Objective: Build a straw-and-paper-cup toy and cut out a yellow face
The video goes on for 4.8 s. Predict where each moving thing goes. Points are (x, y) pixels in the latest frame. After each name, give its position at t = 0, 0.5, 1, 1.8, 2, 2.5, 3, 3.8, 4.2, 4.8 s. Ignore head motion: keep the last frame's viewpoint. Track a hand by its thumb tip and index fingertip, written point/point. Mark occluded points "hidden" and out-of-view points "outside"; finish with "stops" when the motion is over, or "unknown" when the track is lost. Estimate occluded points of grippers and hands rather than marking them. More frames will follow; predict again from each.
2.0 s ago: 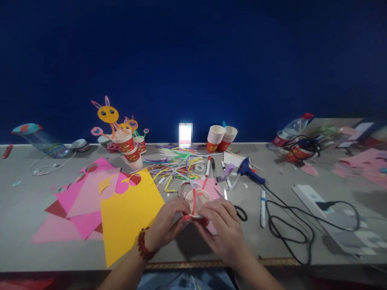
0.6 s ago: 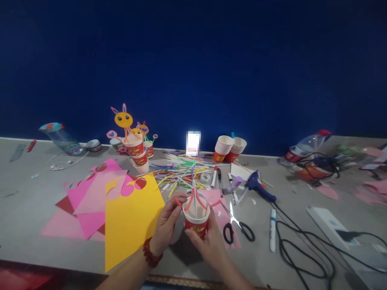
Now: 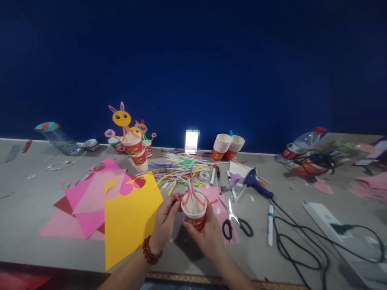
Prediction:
red paper cup with straws: (195, 211) (194, 211) (192, 212) (194, 219) (199, 221) (198, 219) (195, 214) (192, 219) (193, 218) (196, 211)
left hand: (179, 202)/(183, 195) (180, 200)/(184, 191) (179, 203)/(179, 185) (182, 206)/(184, 184) (189, 211)/(189, 184) (189, 205)/(188, 181) (186, 200)/(185, 177) (182, 197)/(184, 183) (179, 197)/(182, 186) (189, 221)/(181, 187)
right hand: (187, 220)/(196, 197) (188, 219)/(197, 199) (185, 222)/(197, 198) (219, 205)/(206, 190) (193, 213)/(193, 211) (200, 197)/(207, 206) (196, 194)/(201, 201) (192, 199)/(194, 201) (195, 198)/(193, 200) (195, 195)/(193, 195)

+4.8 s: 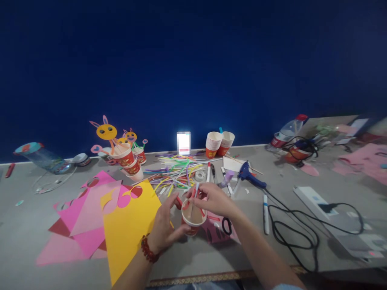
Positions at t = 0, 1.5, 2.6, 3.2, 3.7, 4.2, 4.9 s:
red paper cup with straws: (193, 216) (195, 221) (194, 220) (199, 217) (199, 220) (201, 223) (202, 222)
left hand: (188, 226)/(176, 194) (195, 238)/(186, 203) (189, 241)/(187, 203) (176, 199)/(182, 203) (178, 199)/(177, 213) (169, 193)/(166, 208) (152, 196)/(153, 206)
right hand: (191, 199)/(189, 200) (189, 194)/(191, 197) (189, 203)/(188, 186) (194, 202)/(192, 186) (193, 205)/(191, 189) stops

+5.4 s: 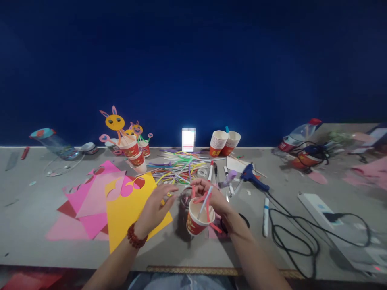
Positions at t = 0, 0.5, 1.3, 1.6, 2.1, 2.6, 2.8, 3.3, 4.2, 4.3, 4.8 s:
left hand: (174, 196)/(178, 192) (193, 197)/(193, 204) (192, 195)/(193, 200) (192, 197)/(193, 204) (193, 202)/(197, 207) (193, 203)/(198, 209) (194, 203)/(198, 207) (206, 245)/(201, 205) (202, 231)/(198, 202) stops
right hand: (192, 202)/(191, 186) (194, 203)/(193, 185) (195, 200)/(193, 180) (195, 199)/(192, 182) (195, 204)/(192, 190) (196, 208)/(197, 198) (196, 208)/(197, 199) (198, 206)/(199, 201) (195, 205)/(198, 199) (195, 204)/(198, 200) (195, 205)/(198, 203)

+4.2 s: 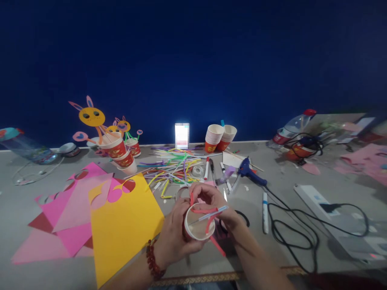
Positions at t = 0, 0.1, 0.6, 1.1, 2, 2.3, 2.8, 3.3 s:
red paper cup with straws: (198, 223) (199, 223) (199, 224) (198, 222) (194, 217) (188, 212) (195, 233) (181, 220)
left hand: (201, 237)/(196, 206) (201, 237)/(195, 205) (201, 238)/(196, 205) (205, 239)/(200, 206) (197, 227)/(192, 200) (191, 223)/(187, 196) (197, 241)/(192, 211) (185, 231)/(179, 204)
right hand: (193, 210)/(195, 203) (193, 209)/(195, 203) (192, 209)/(196, 207) (193, 206)/(194, 202) (188, 204)/(190, 196) (211, 189)/(209, 183) (211, 207)/(209, 208) (211, 207)/(211, 212)

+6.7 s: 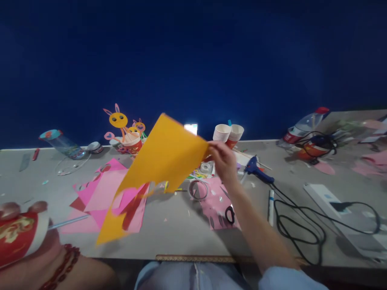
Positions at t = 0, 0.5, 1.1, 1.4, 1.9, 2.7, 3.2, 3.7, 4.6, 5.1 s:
red paper cup with straws: hidden hidden (151, 202) (166, 207) (163, 212) (158, 215) stops
yellow paper sheet: (160, 161) (179, 204) (179, 214) (179, 214) (180, 220) (176, 221) stops
right hand: (211, 148)/(205, 147) (185, 260)/(174, 257) (211, 196)/(203, 194) (210, 197)/(202, 196) (196, 184)/(192, 180) (189, 180)/(186, 179) (191, 179)/(192, 183) (195, 167)/(193, 170) (194, 193)/(193, 196) (212, 171)/(209, 165)

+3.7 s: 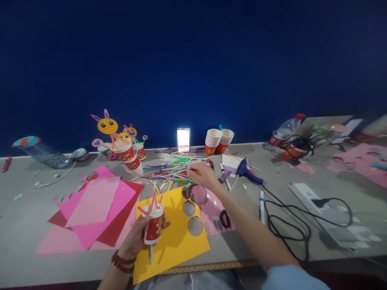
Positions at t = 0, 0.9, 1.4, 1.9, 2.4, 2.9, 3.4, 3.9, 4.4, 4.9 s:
red paper cup with straws: (154, 225) (155, 228) (155, 227) (155, 227) (155, 225) (155, 227) (156, 227) (153, 225) (151, 232) (150, 234)
left hand: (151, 215)/(161, 212) (151, 221)/(162, 215) (151, 220)/(162, 216) (151, 220)/(162, 216) (153, 218)/(162, 214) (153, 220)/(163, 215) (152, 220)/(162, 214) (150, 219)/(160, 215) (148, 233)/(160, 223) (147, 237)/(160, 220)
right hand: (189, 172)/(187, 176) (189, 199)/(188, 202) (206, 175)/(203, 170) (196, 217)/(194, 217) (206, 202)/(208, 206) (233, 153)/(234, 155) (222, 161)/(218, 155) (192, 231)/(186, 228) (194, 214)/(186, 207) (169, 198)/(169, 197)

